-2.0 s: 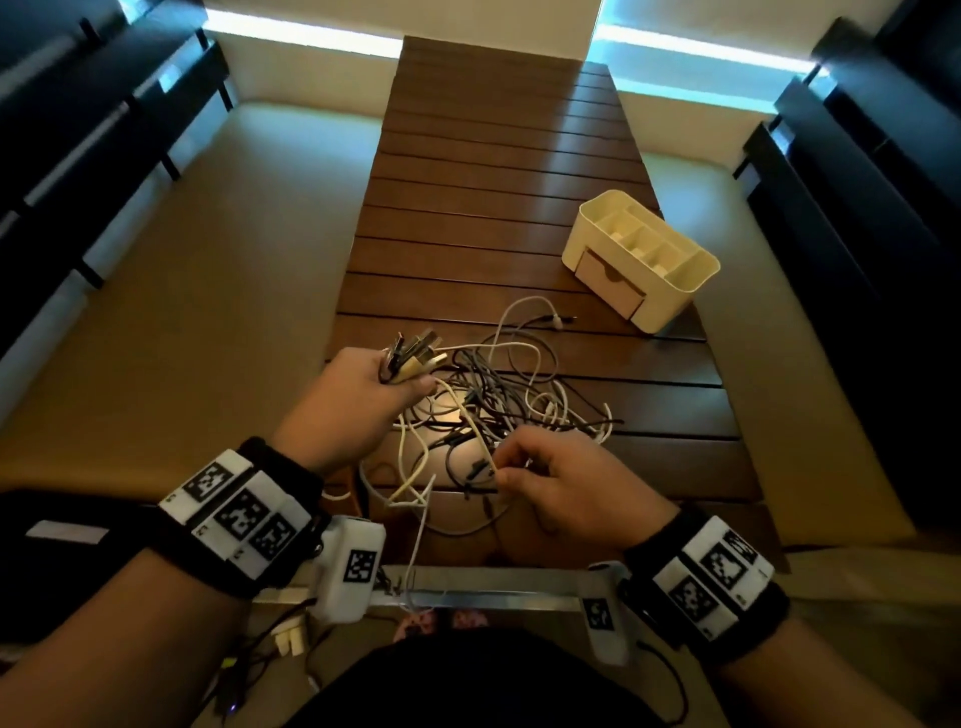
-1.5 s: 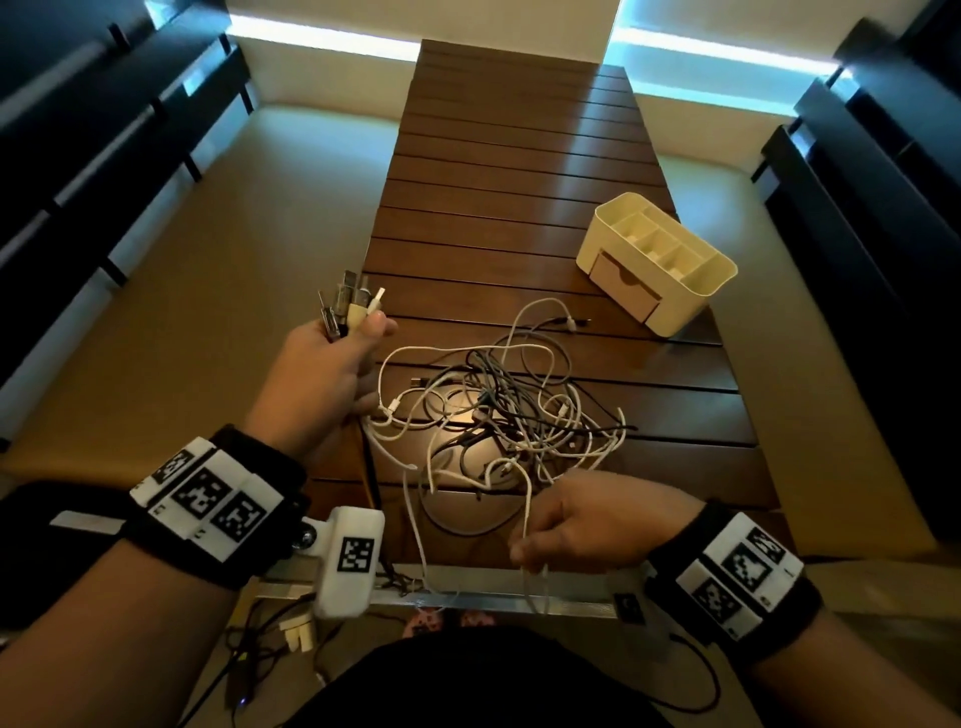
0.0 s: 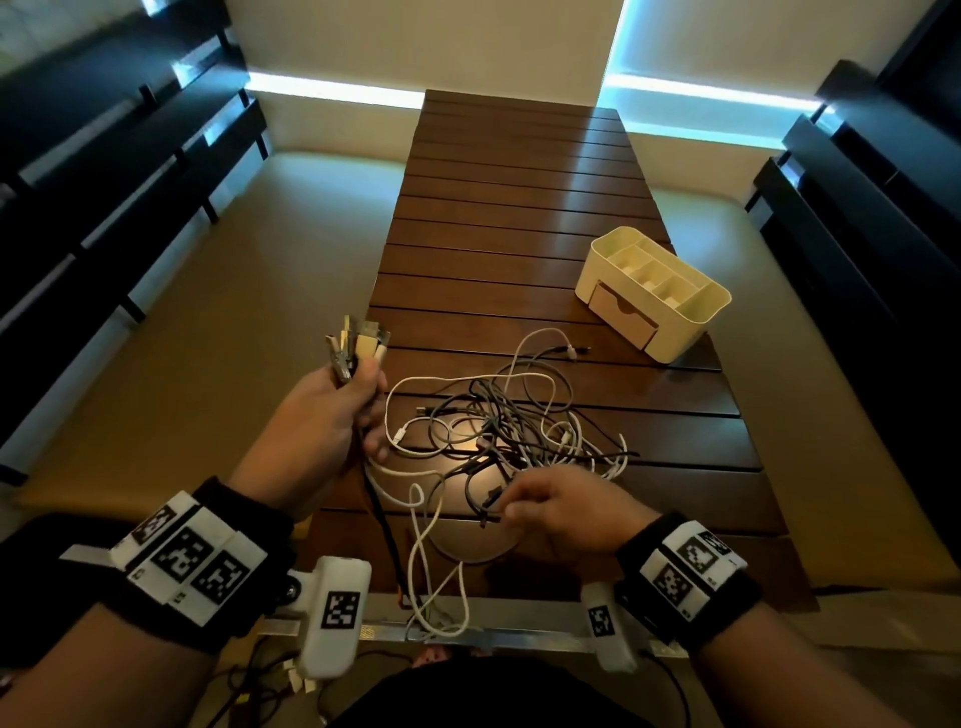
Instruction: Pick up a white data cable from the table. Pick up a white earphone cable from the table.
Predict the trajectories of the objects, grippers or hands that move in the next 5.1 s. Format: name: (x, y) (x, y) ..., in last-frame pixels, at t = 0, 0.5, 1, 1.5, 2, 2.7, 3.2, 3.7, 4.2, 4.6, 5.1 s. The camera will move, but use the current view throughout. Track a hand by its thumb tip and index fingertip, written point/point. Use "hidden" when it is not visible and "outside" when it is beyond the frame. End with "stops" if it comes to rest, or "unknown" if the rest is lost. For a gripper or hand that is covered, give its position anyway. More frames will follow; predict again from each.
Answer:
bundle of data cables: (360, 351) (383, 369) (380, 369) (386, 366) (393, 348) (421, 329) (458, 325) (473, 333) (391, 284) (325, 238) (412, 306)
white USB data cable: hidden (583, 455) (572, 466) (566, 445) (584, 383) (570, 366) (523, 341) (500, 360) (486, 374) (488, 380) (532, 376)
left hand: (373, 355)/(387, 390) (399, 372)/(411, 407) (395, 373)/(407, 405) (404, 374)/(411, 401) (396, 348)/(429, 368) (443, 331)/(441, 371) (478, 319)/(486, 377) (504, 353)/(509, 362) (410, 287)/(438, 314) (345, 233)/(375, 290) (468, 317)/(436, 343)
right hand: (506, 507)/(492, 508) (571, 491)/(566, 476) (567, 418)/(573, 423) (581, 469)/(566, 453) (591, 370)/(585, 373) (586, 364)/(579, 377) (532, 354)/(525, 356) (498, 381)/(496, 388) (521, 397)/(515, 415) (533, 402)/(545, 416) (549, 360)/(536, 368)

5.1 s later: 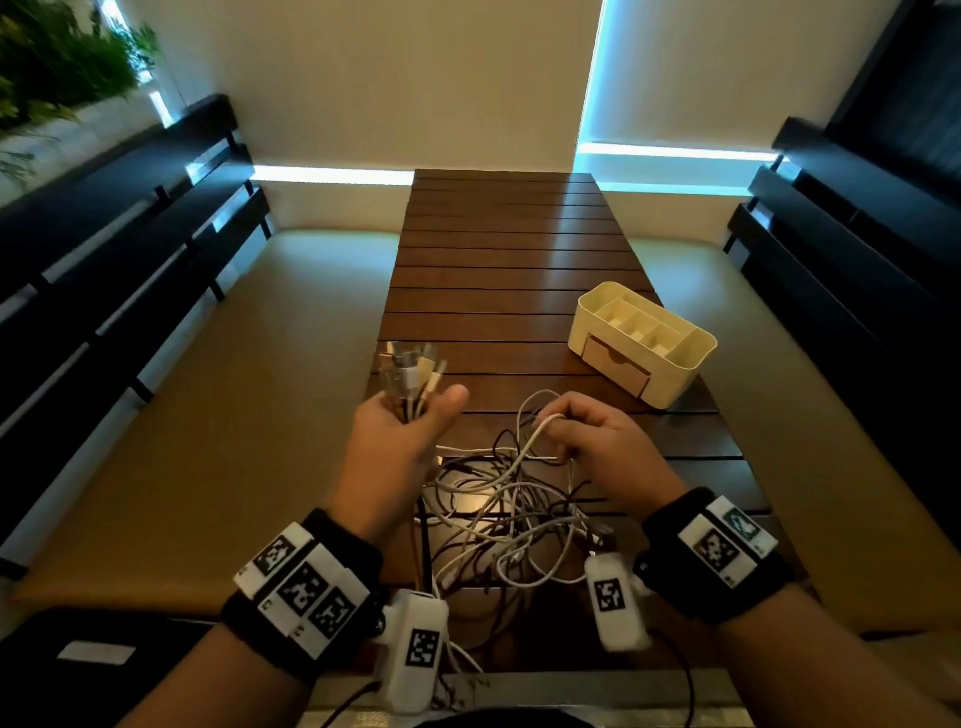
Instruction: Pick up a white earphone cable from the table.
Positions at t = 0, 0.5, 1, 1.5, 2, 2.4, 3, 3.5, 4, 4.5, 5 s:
bundle of data cables: (410, 384) (476, 412) (385, 403) (466, 405) (469, 400) (450, 418) (493, 417) (396, 360) (451, 374) (354, 390) (478, 396)
white USB data cable: (529, 440) (524, 415) (496, 410) (509, 418) (507, 420) (520, 412) (527, 410) (478, 387) (494, 387) (462, 387) (508, 410)
left hand: (462, 392)/(434, 417) (512, 433)/(510, 439) (423, 410)/(414, 428) (497, 413)/(475, 441) (499, 414)/(488, 432) (472, 433)/(468, 450) (510, 432)/(501, 455) (425, 368)/(431, 380) (478, 384)/(481, 403) (382, 397)/(384, 409) (499, 410)/(507, 418)
right hand: (544, 422)/(532, 431) (521, 414)/(505, 421) (549, 413)/(544, 426) (510, 418)/(508, 423) (513, 420)/(507, 425) (553, 401)/(545, 405) (521, 418)/(514, 420) (598, 453)/(593, 452) (497, 397)/(486, 383) (529, 422)/(524, 437) (505, 414)/(494, 416)

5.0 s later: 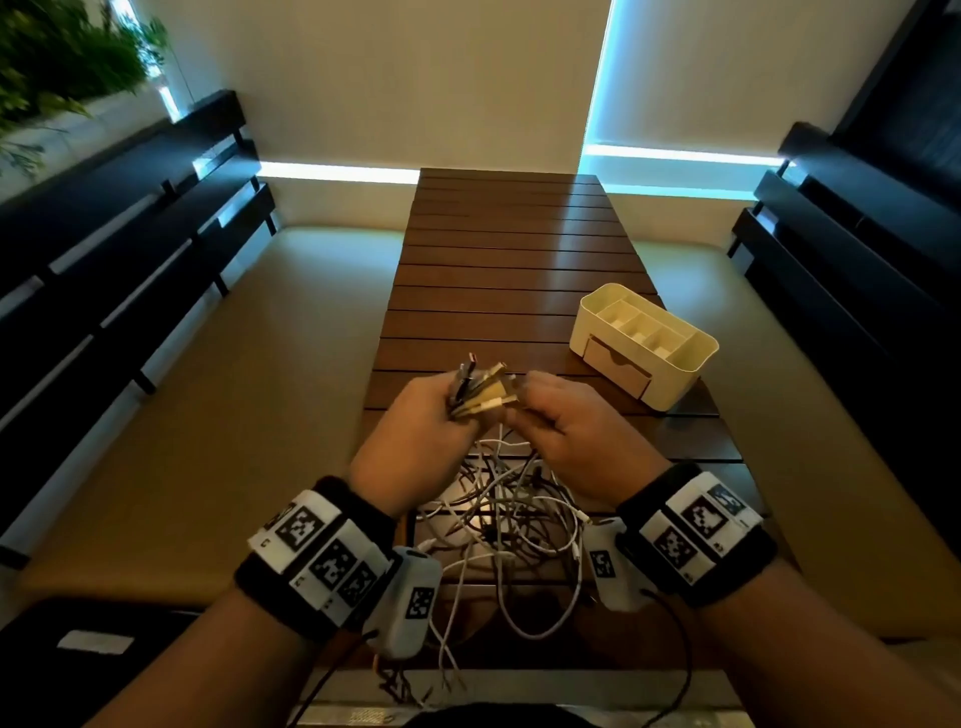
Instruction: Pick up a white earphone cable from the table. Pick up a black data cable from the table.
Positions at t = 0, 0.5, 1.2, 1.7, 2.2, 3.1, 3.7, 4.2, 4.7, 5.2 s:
bundle of data cables: (479, 393) (366, 320) (479, 386) (411, 333) (445, 356) (390, 394) (409, 383) (374, 369) (376, 367) (357, 365)
white USB data cable: (509, 408) (499, 368) (516, 408) (506, 362) (504, 375) (531, 580) (475, 565) (452, 548) (448, 545) (435, 539)
left hand: (499, 408)/(508, 416) (406, 328)/(412, 356) (494, 401)/(511, 396) (425, 343)/(439, 359) (462, 369)/(482, 355) (414, 400)/(418, 411) (437, 386)/(443, 398) (402, 371)/(418, 381) (403, 371)/(422, 382) (384, 368)/(404, 380)
right hand: (505, 412)/(495, 414) (562, 430)/(558, 448) (516, 413)/(505, 414) (534, 422)/(527, 444) (526, 395)/(524, 415) (518, 644)/(523, 648) (489, 604)/(478, 568) (486, 582)/(473, 530) (534, 558)/(525, 531) (540, 472)/(540, 476)

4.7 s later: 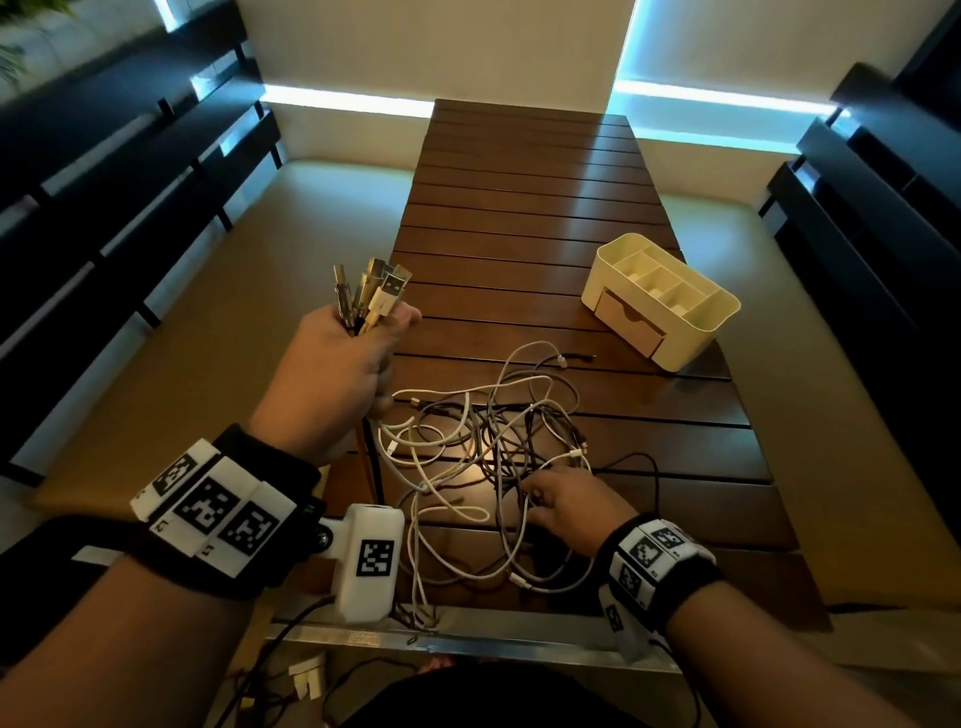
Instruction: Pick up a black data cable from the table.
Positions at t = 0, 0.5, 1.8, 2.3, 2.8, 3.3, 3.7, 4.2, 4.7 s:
bundle of data cables: (369, 300) (349, 297) (380, 307) (304, 375) (319, 355) (349, 334) (349, 328) (360, 325) (386, 320)
white USB data cable: (438, 488) (425, 482) (440, 446) (402, 559) (400, 565) (421, 542) (423, 536) (425, 527) (455, 541)
black data cable: hidden hidden hidden (504, 441) (504, 441) (504, 441) (504, 441) (504, 441) (545, 397)
left hand: (399, 306)/(419, 319) (378, 301)/(400, 317) (409, 316)/(432, 332) (340, 395)/(325, 400) (353, 369)/(343, 381) (381, 344)/(378, 340) (380, 339)/(377, 340) (390, 337)/(387, 348) (406, 316)/(415, 352)
right hand: (528, 507)/(521, 481) (539, 423)/(540, 427) (435, 480)/(430, 389) (497, 473)/(473, 452) (509, 508)/(496, 503) (595, 463)/(603, 447) (601, 438)/(604, 443) (526, 442)/(532, 443) (551, 387)/(546, 401)

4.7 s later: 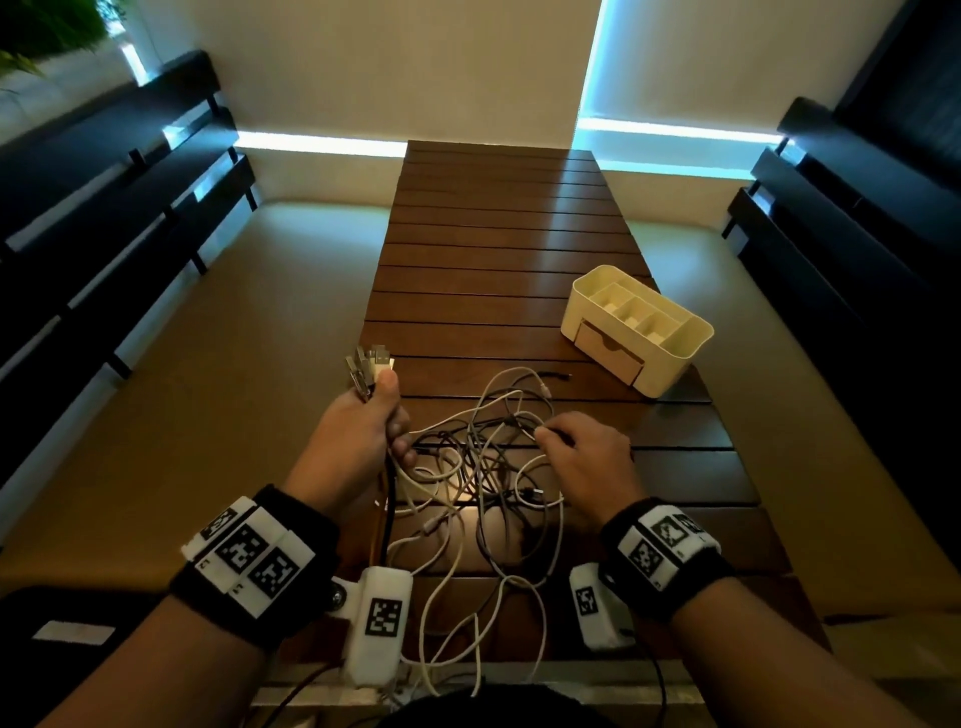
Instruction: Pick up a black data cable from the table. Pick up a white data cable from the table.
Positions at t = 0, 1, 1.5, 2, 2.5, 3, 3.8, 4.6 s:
bundle of data cables: (369, 374) (391, 368) (383, 366) (364, 372) (420, 378) (456, 390) (478, 387) (457, 387)
black data cable: (533, 438) (444, 454) (430, 474) (463, 471) (513, 429) (522, 409) (512, 408) (497, 402)
left hand: (389, 368)/(400, 404) (411, 357)/(430, 393) (417, 360)/(422, 381) (373, 352)/(410, 411) (488, 413)/(455, 423) (487, 404)/(489, 435) (506, 405)/(492, 438) (494, 397)/(468, 436)
right hand: (538, 427)/(534, 442) (474, 473)/(451, 456) (456, 491)/(430, 476) (484, 478)/(480, 495) (528, 424)/(532, 446) (537, 417)/(527, 436) (509, 418)/(509, 421) (494, 423)/(498, 433)

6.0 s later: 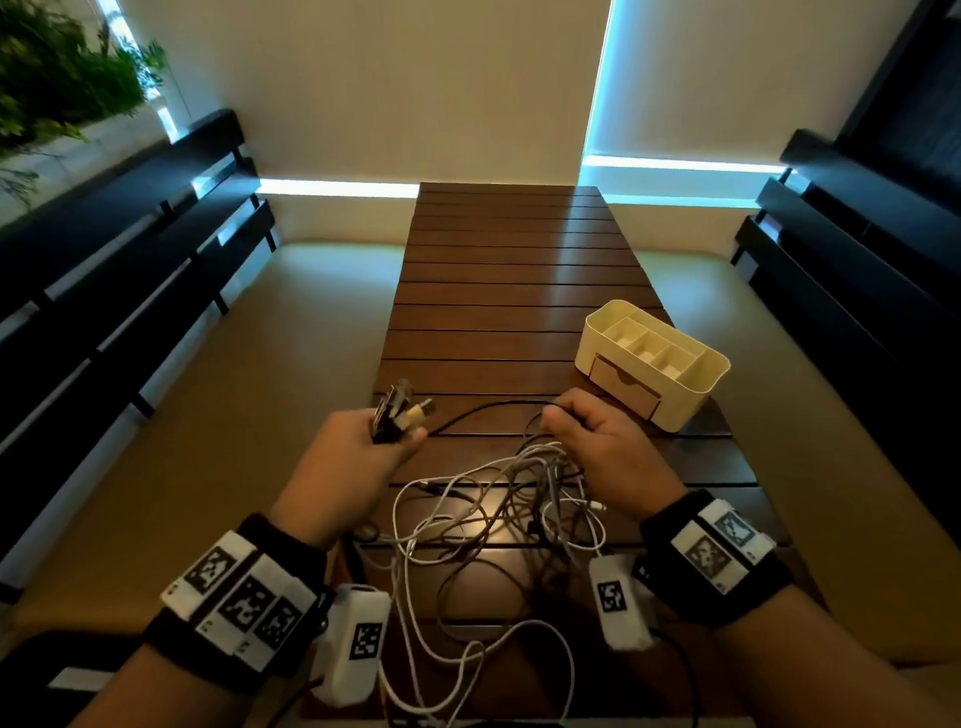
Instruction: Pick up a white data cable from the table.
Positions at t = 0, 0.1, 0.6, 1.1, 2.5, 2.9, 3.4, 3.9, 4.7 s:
bundle of data cables: (398, 416) (391, 406) (467, 413) (374, 401) (374, 387) (358, 381) (477, 435) (357, 374) (455, 457)
black data cable: (493, 405) (486, 398) (503, 432) (483, 418) (488, 444) (469, 450) (509, 450) (455, 385) (520, 524)
left hand: (423, 427)/(417, 444) (419, 410)/(412, 432) (492, 424)/(474, 456) (402, 405)/(409, 442) (406, 394)/(391, 434) (383, 388)/(382, 406) (505, 453)/(501, 472) (395, 388)/(389, 412) (485, 484)/(476, 508)
right hand: (545, 409)/(539, 431) (536, 410)/(531, 428) (503, 436)/(501, 443) (549, 434)/(544, 453) (558, 489)/(555, 504) (546, 441)/(538, 472) (504, 442)/(490, 457) (558, 451)/(554, 463) (528, 530)/(508, 520)

